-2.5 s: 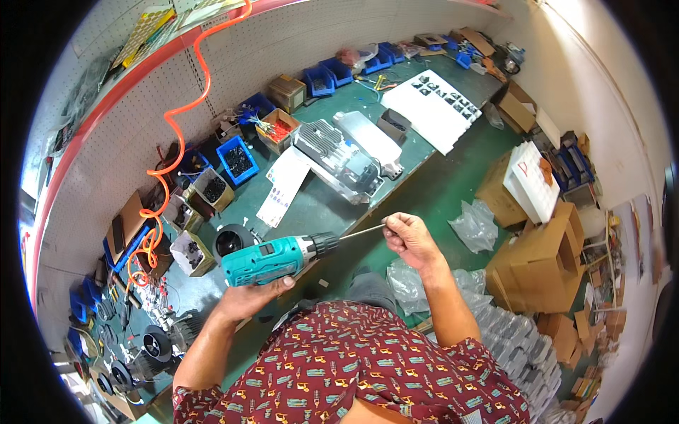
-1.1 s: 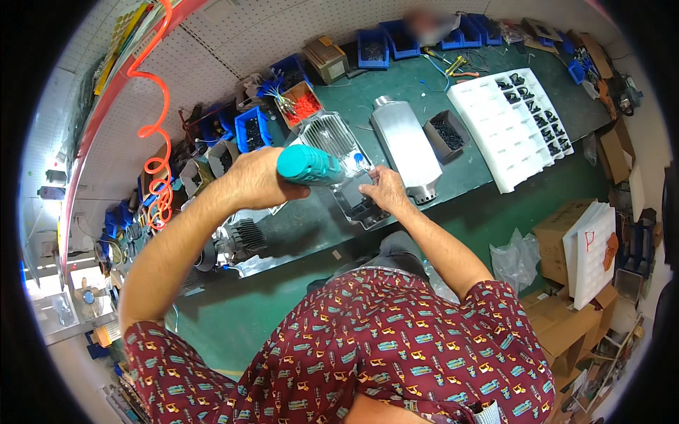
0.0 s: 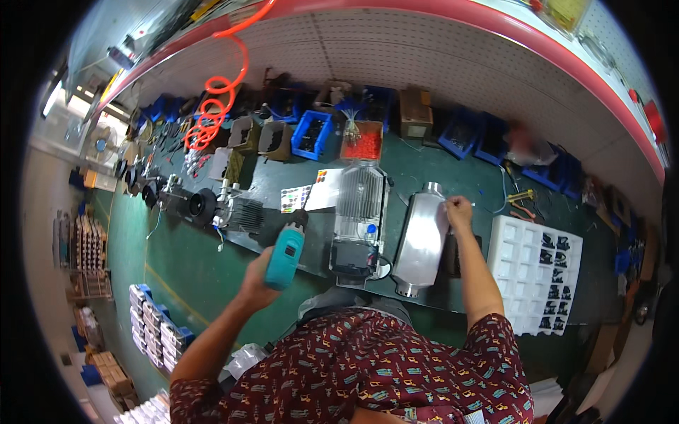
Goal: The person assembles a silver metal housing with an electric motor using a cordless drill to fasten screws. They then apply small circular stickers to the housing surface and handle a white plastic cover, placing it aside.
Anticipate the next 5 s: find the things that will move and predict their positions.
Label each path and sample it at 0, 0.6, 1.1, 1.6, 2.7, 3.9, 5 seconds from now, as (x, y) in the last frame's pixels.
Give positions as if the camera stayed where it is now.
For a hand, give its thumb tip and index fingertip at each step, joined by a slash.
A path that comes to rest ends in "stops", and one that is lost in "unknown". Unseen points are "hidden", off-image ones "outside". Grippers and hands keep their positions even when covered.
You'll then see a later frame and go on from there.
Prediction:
teal cordless drill: (285, 254) (309, 249) (311, 244) (306, 240) (299, 236) stops
left hand: (290, 278)/(283, 253) (306, 263)/(291, 245) (300, 260)/(292, 243) (300, 251)/(296, 239) (350, 223)/(350, 219) (343, 192)/(340, 194) (324, 199)/(323, 199)
right hand: (446, 201)/(447, 201) (372, 159)/(367, 156) (372, 168)/(367, 159) (368, 163)/(370, 159) (354, 217)/(356, 221) (369, 163)/(371, 159) (370, 161)/(370, 162)

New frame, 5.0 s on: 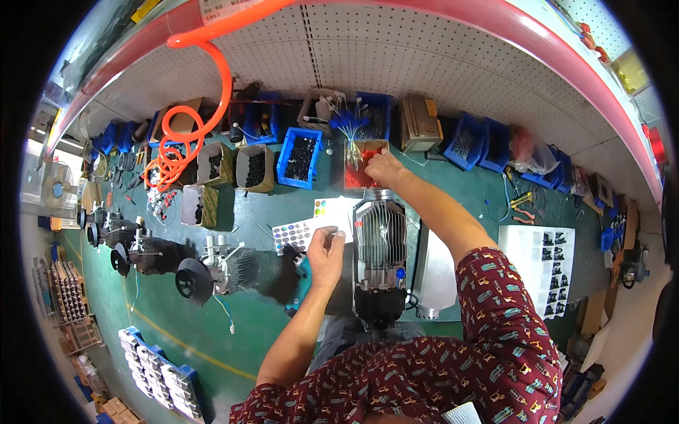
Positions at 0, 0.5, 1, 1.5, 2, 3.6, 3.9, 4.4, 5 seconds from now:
silver metal housing cover: (437, 270) (437, 270) (437, 270) (437, 270) (437, 270) (437, 270) (444, 265) (433, 258) (452, 268)
left hand: (340, 234)/(337, 232) (346, 261)/(344, 257) (347, 263)/(346, 260) (347, 248)/(345, 241) (399, 248)/(402, 239) (373, 257)/(375, 247) (420, 298)/(424, 289) (419, 316)/(416, 318) (417, 336)/(417, 332)
right hand: (376, 175)/(376, 175) (379, 179)/(376, 179) (377, 187)/(375, 186) (383, 183)/(380, 173) (409, 243)/(405, 229) (393, 218)/(399, 221) (439, 202)/(439, 198) (444, 195)/(440, 190) (471, 184)/(468, 183)

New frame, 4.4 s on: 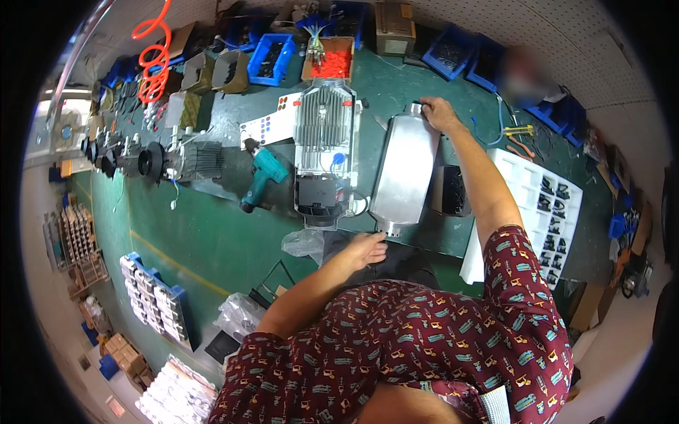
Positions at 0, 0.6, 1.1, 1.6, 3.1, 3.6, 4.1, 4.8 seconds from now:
silver metal housing cover: (404, 170) (406, 165) (317, 154) (321, 154) (323, 149) (323, 155) stops
left hand: (383, 234)/(382, 239) (364, 248)/(367, 245) (300, 234)/(303, 239) (318, 234)/(312, 233) (321, 232)/(306, 218) (284, 199)/(264, 178) (283, 195)/(266, 172) (287, 188)/(270, 169)
right hand: (424, 105)/(421, 100) (440, 80)/(438, 80) (326, 67)/(320, 67) (331, 75)/(325, 72) (358, 183)/(357, 185) (277, 75)/(275, 70) (252, 89)/(244, 82) (251, 50)/(248, 52)

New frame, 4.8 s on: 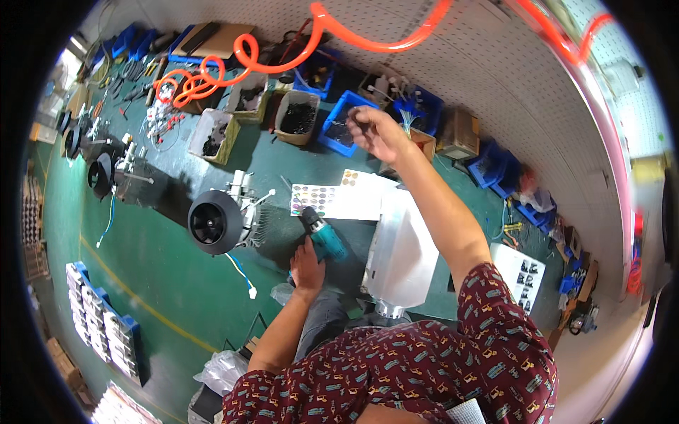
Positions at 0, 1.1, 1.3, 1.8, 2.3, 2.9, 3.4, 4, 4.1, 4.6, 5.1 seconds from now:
teal cordless drill: (324, 238) (445, 279) (446, 275) (436, 248) (501, 185) (493, 184) (501, 190) (377, 350) (351, 362) (287, 360) (306, 342)
left hand: (322, 258)/(308, 236) (404, 288)/(406, 275) (406, 285)/(406, 271) (398, 265)/(387, 250) (460, 201)/(454, 184) (452, 192)/(456, 180) (465, 206)/(460, 187) (348, 342)/(349, 323) (327, 354)/(328, 335) (275, 354)/(276, 336) (294, 334)/(295, 319)
right hand: (357, 115)/(353, 115) (458, 219)/(452, 215) (459, 219)/(454, 214) (456, 212)/(450, 209) (424, 202)/(416, 192) (429, 207)/(421, 201) (438, 223)/(429, 217) (429, 296)/(425, 291) (415, 305)/(410, 303) (361, 304)/(354, 304) (357, 282)/(353, 276)

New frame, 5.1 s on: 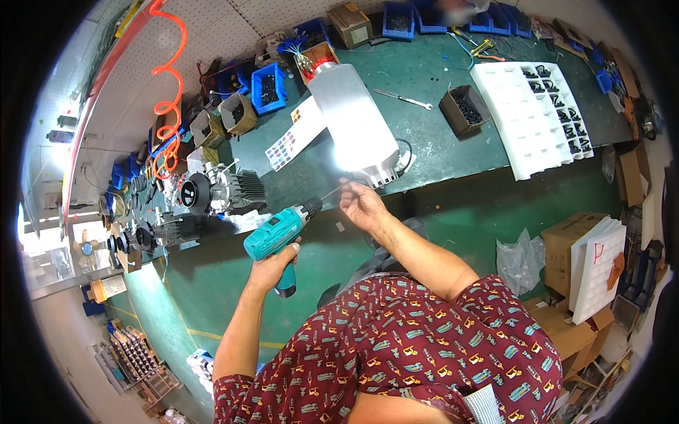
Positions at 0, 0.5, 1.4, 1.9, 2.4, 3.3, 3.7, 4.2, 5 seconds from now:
teal cordless drill: (277, 234) (308, 176) (294, 180) (356, 157) (386, 152) (326, 169) (257, 171) (244, 145) (286, 44)
left hand: (296, 248)/(295, 236) (305, 205)/(316, 180) (307, 213)/(302, 189) (360, 190)/(357, 168) (370, 179)/(367, 167) (360, 187)/(356, 181) (293, 183)/(297, 175) (276, 146)/(279, 148) (286, 76)/(283, 79)
right hand: (349, 182)/(343, 179) (370, 200)/(364, 201) (396, 160)/(395, 158) (399, 162)/(394, 161) (415, 164)/(409, 160) (422, 105)/(416, 107) (368, 86)/(368, 93) (349, 68)/(347, 73) (384, 95)/(381, 99)

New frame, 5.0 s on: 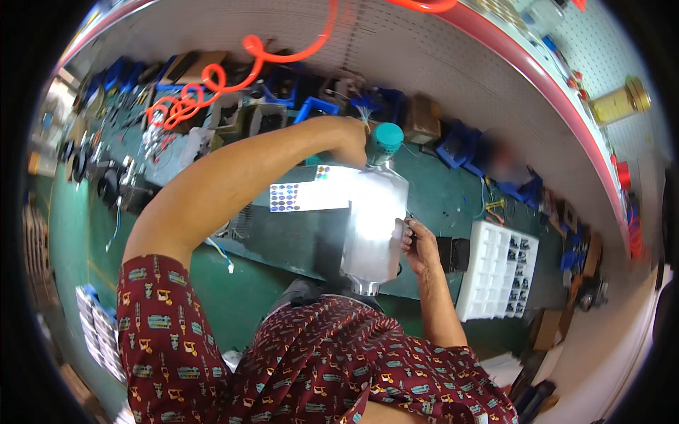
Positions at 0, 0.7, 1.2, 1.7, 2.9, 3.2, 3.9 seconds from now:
teal cordless drill: (384, 142) (357, 132) (446, 199) (426, 236) stops
sheet of gold holographic round stickers: (333, 175) (333, 175) (333, 175) (333, 175) (333, 175) (335, 180) (393, 161)
sheet of blue oval stickers: (304, 196) (304, 196) (304, 196) (304, 196) (282, 188) (274, 181) (274, 181)
left hand: (355, 162)/(346, 155) (356, 158)/(352, 147) (433, 218)/(424, 198) (420, 243)/(421, 233) (289, 200)/(289, 207) (330, 192)/(330, 198) (359, 157)/(361, 151)
right hand: (409, 220)/(404, 220) (411, 266)/(407, 266) (458, 243)/(456, 236) (457, 208)/(456, 208) (448, 242)/(449, 237) (441, 248)/(441, 243) (437, 225)/(438, 214)

